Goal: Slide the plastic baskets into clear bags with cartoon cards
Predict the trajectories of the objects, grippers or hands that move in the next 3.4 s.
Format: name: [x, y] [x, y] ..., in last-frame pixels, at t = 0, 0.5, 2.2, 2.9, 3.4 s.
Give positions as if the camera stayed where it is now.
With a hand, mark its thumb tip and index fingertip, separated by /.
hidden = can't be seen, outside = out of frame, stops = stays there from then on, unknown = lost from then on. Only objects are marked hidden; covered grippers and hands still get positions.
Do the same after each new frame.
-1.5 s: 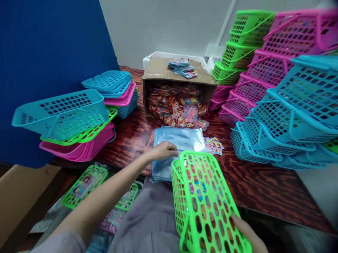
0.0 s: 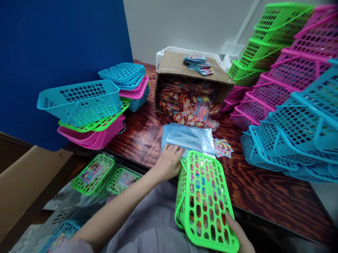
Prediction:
green lidded plastic basket filled with toys: [205, 199] [201, 203] [198, 190] stops
clear plastic bag: [189, 145] [189, 147] [192, 146] [195, 151] [199, 150]
left hand: [179, 160]/[185, 152] [184, 151]/[185, 149] [189, 150]/[191, 151] [202, 151]/[207, 151] [214, 154]/[211, 154]
right hand: [224, 209]/[208, 204] [220, 211]/[218, 196] [219, 198]/[213, 185] [218, 195]/[212, 184] [223, 193]/[213, 184]

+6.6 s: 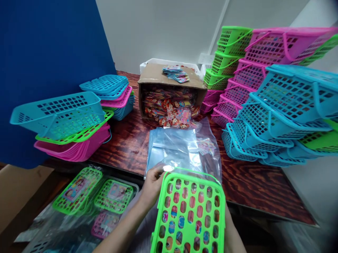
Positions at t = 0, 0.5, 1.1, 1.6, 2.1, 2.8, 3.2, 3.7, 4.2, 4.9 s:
green lidded plastic basket filled with toys: [189, 221] [190, 224] [183, 202] [182, 192] stops
clear plastic bag: [189, 153] [189, 158] [179, 155] [178, 151] [177, 149] [179, 148] [178, 147] [179, 146] stops
left hand: [172, 171]/[170, 178] [173, 184]/[169, 188] [168, 179]/[165, 184] [165, 169]/[166, 159] [165, 161]/[167, 162] [168, 158]/[168, 163] [166, 157]/[169, 159] [169, 155]/[169, 158] [170, 154]/[168, 158] [166, 158]/[169, 159]

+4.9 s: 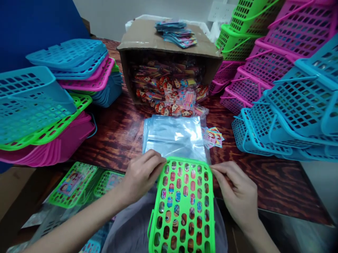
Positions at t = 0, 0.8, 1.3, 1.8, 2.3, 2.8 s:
green lidded plastic basket filled with toys: [183, 207] [183, 207] [187, 223] [188, 243] [190, 244] [193, 234]
clear plastic bag: [182, 144] [183, 142] [196, 152] [200, 159] [204, 160] [210, 162]
left hand: [162, 162]/[166, 163] [163, 165]/[157, 152] [172, 192]/[162, 162] [174, 235]/[153, 180] [161, 196]/[161, 188] [171, 197]/[174, 183]
right hand: [216, 171]/[209, 172] [219, 161]/[206, 152] [218, 190]/[212, 170] [221, 224]/[217, 187] [216, 220]/[197, 209] [218, 214]/[196, 210]

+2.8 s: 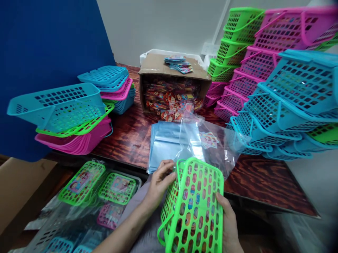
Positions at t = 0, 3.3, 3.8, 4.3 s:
green lidded plastic basket filled with toys: [194, 207] [186, 203] [187, 199] [187, 140]
clear plastic bag: [205, 149] [188, 193] [188, 196] [186, 137]
left hand: [176, 173]/[179, 166] [161, 198]/[169, 184] unknown
right hand: [213, 190]/[196, 189] [204, 196]/[198, 185] [213, 217]/[205, 192] [210, 140]/[206, 135]

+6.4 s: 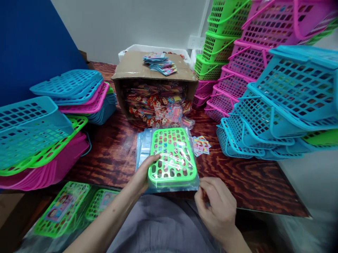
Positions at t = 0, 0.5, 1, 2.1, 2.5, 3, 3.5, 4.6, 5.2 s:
green lidded plastic basket filled with toys: [172, 155] [170, 157] [183, 182] [176, 172] stops
clear plastic bag: [172, 157] [171, 158] [184, 177] [177, 173] [176, 172] [178, 175] [176, 174] stops
left hand: [160, 156]/[164, 155] [162, 160]/[158, 151] [168, 184]/[162, 162] [148, 179]/[150, 171] [157, 137]/[152, 142] [154, 209]/[147, 193] [146, 203]/[147, 193] [157, 198]/[153, 185] [147, 200]/[147, 203]
right hand: [202, 187]/[198, 187] [201, 199]/[194, 192] [199, 186]/[190, 175] [205, 159]/[203, 153] [192, 137]/[192, 140] [195, 207]/[204, 189] [202, 203]/[201, 198] [202, 202]/[198, 196] [170, 228]/[170, 227]

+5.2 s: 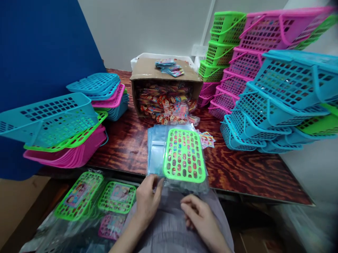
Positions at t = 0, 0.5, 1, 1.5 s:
left hand: [161, 180]/[160, 183] [159, 179]/[158, 183] [160, 183]/[156, 167] [171, 152]/[170, 138]
right hand: [182, 203]/[181, 204] [180, 184]/[176, 182] [201, 203]/[207, 185] [207, 160]/[206, 150]

